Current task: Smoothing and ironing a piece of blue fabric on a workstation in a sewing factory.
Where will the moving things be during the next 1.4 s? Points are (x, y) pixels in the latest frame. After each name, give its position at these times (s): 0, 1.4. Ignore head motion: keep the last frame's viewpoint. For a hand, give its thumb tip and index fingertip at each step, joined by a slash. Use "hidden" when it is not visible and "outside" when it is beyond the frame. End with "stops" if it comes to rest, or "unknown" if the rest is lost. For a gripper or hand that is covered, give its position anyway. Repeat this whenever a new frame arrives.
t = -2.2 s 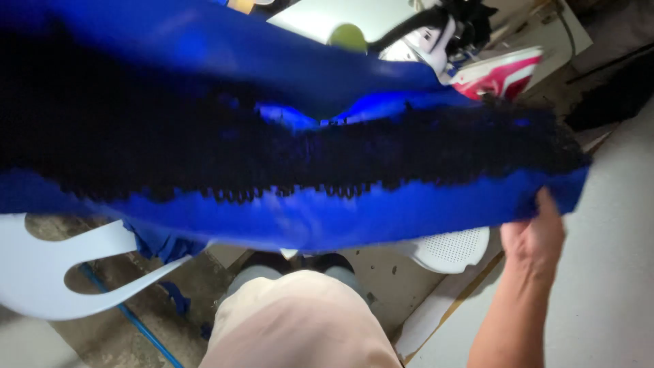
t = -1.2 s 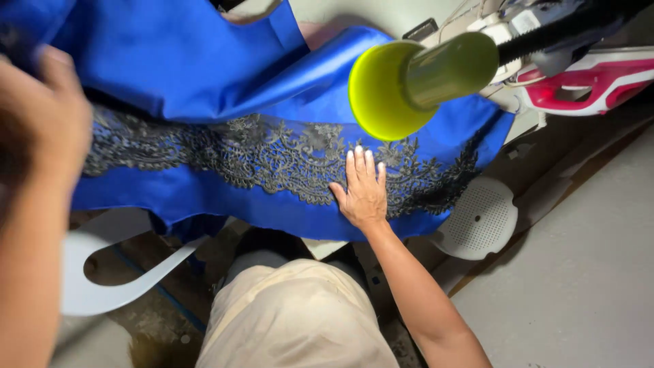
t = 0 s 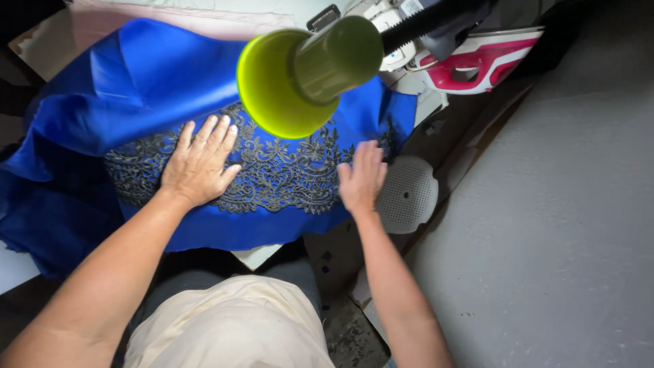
blue satin garment with black lace: (215, 143) (238, 165)
left hand: (240, 167)/(234, 128) (111, 236)/(131, 226)
right hand: (336, 166)/(358, 143) (410, 176)/(411, 169)

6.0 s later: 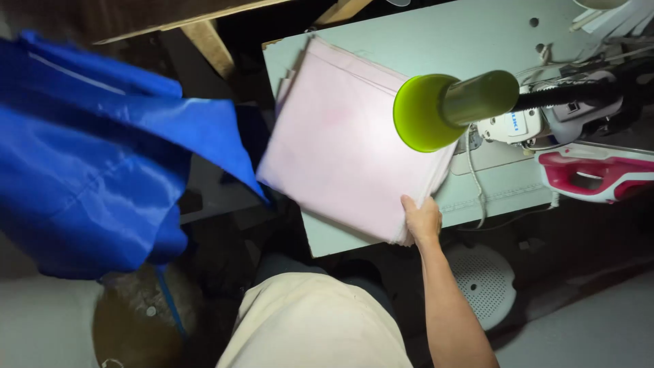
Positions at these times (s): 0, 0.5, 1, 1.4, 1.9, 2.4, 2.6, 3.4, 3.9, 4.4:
blue satin garment with black lace: hidden hidden (222, 141) (334, 216) (331, 222) (295, 172) (323, 160) (335, 140) (330, 130) (331, 142)
folded pale pink cloth: (353, 143) (458, 169) stops
right hand: (402, 199)/(418, 201) (243, 233)/(285, 166) (399, 188)/(404, 189) (339, 267)/(353, 265) (447, 305)/(431, 277) (421, 186)/(432, 177) (437, 171)/(442, 170) (355, 223)/(379, 198) (334, 227)/(359, 200) (432, 154)/(445, 134)

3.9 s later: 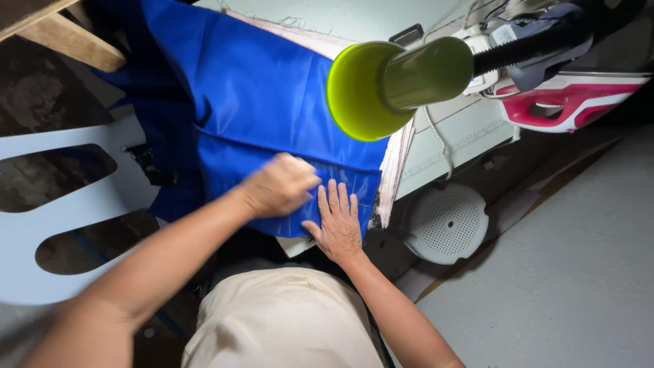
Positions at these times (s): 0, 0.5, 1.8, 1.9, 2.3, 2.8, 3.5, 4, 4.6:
blue satin garment with black lace: (266, 123) (271, 136) (273, 151) (273, 151) (271, 146) (279, 153) stops
left hand: (312, 195)/(316, 179) (352, 226)/(353, 186) (370, 198)/(360, 176) (367, 192)/(359, 176) (377, 200)/(363, 177) (378, 217)/(366, 184) (376, 213)/(361, 178) (375, 214)/(362, 181) (376, 209)/(360, 175)
right hand: (301, 226)/(319, 191) (384, 121)/(393, 95) (389, 168)/(384, 164) (383, 185)/(381, 177) (373, 200)/(373, 205) (367, 149)/(364, 146) (362, 173)/(362, 169) (363, 175)/(368, 172) (361, 174)/(366, 174)

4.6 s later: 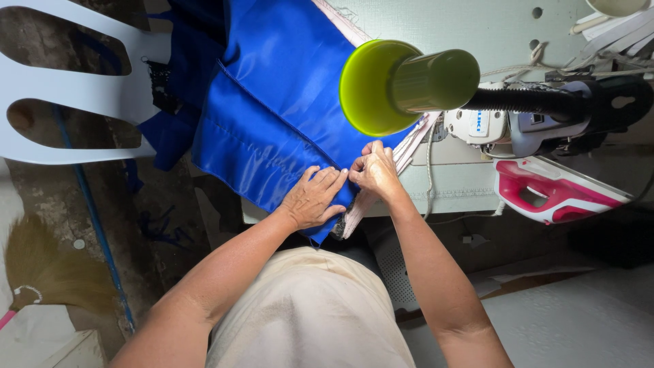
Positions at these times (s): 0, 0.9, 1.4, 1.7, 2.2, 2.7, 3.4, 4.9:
blue satin garment with black lace: (281, 114) (280, 117) (279, 119) (276, 120) (277, 122) (278, 121) (280, 118) (261, 103)
left hand: (347, 210)/(347, 173) (345, 214)/(344, 175) (347, 212)/(344, 176) (348, 212)/(343, 174) (348, 214)/(345, 176) (342, 213)/(350, 181) (317, 193)/(310, 153) (319, 207)/(325, 161)
right hand: (349, 174)/(353, 177) (352, 172)/(356, 177) (376, 140)/(384, 127) (400, 120)/(410, 102) (403, 105)/(411, 95) (335, 205)/(351, 181) (330, 214)/(351, 186) outside

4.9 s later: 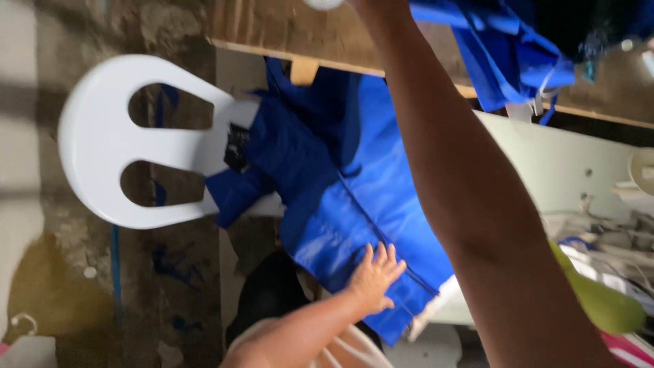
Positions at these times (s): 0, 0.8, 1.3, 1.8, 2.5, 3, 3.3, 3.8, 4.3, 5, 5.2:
blue satin garment with black lace: (347, 194) (363, 204) (368, 216) (373, 213) (360, 200) (353, 194) (351, 207) (373, 223) (370, 229) (369, 232) (375, 233)
pink and white iron: (628, 350) (628, 350) (628, 350) (628, 350) (628, 350) (628, 350) (628, 350) (628, 350) (628, 350) outside outside
white spray bottle with black nozzle: (324, 4) (414, 309) (434, 344) (450, 367) (458, 342) (366, 18) hidden hidden hidden hidden hidden
left hand: (394, 307)/(404, 263) (393, 302)/(394, 263) (400, 309)/(404, 265) (398, 307)/(403, 265) (400, 305)/(399, 255) (398, 306)/(408, 263) (397, 310)/(410, 269) (410, 323)/(421, 279) (412, 329)/(426, 288) (415, 332)/(431, 292) (417, 332)/(432, 293)
right hand: (342, 8)/outside (394, 264)/(395, 263) (414, 291)/(417, 295) (436, 315)/(434, 321) (460, 285)/(458, 288) outside (394, 155)/(419, 130) (416, 317)/(437, 292) (534, 334)/(575, 355) outside/(560, 367) (480, 358)/(482, 334)

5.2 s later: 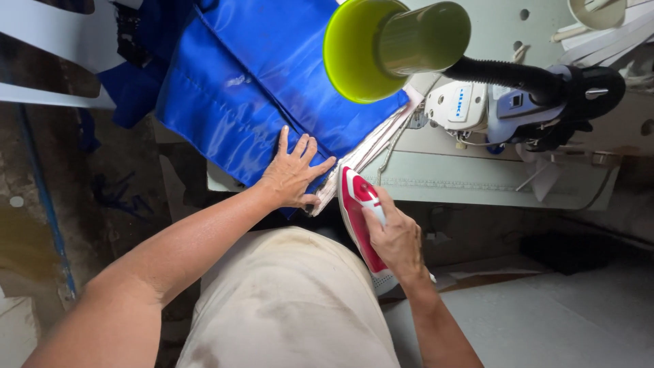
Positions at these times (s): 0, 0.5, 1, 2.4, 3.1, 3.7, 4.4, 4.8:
blue satin garment with black lace: (255, 87) (257, 83) (260, 86) (261, 71) (263, 61) (259, 73) (261, 63) (260, 66)
pink and white iron: (366, 220) (356, 204) (340, 176) (305, 137) (281, 112) (325, 155) (285, 116) (269, 105)
left hand: (318, 203)/(333, 159) (319, 197)/(322, 151) (304, 153)/(298, 121) (259, 80)/(251, 76) (244, 65)/(198, 30) (243, 63)/(197, 27) (243, 63)/(202, 29) (237, 57)/(202, 29)
right hand: (368, 209)/(375, 187) (354, 193)/(358, 170) (331, 170)/(336, 144) (294, 132)/(301, 105) (272, 111)/(285, 85) (317, 151)/(328, 124) (274, 113)/(285, 86) (261, 98)/(271, 69)

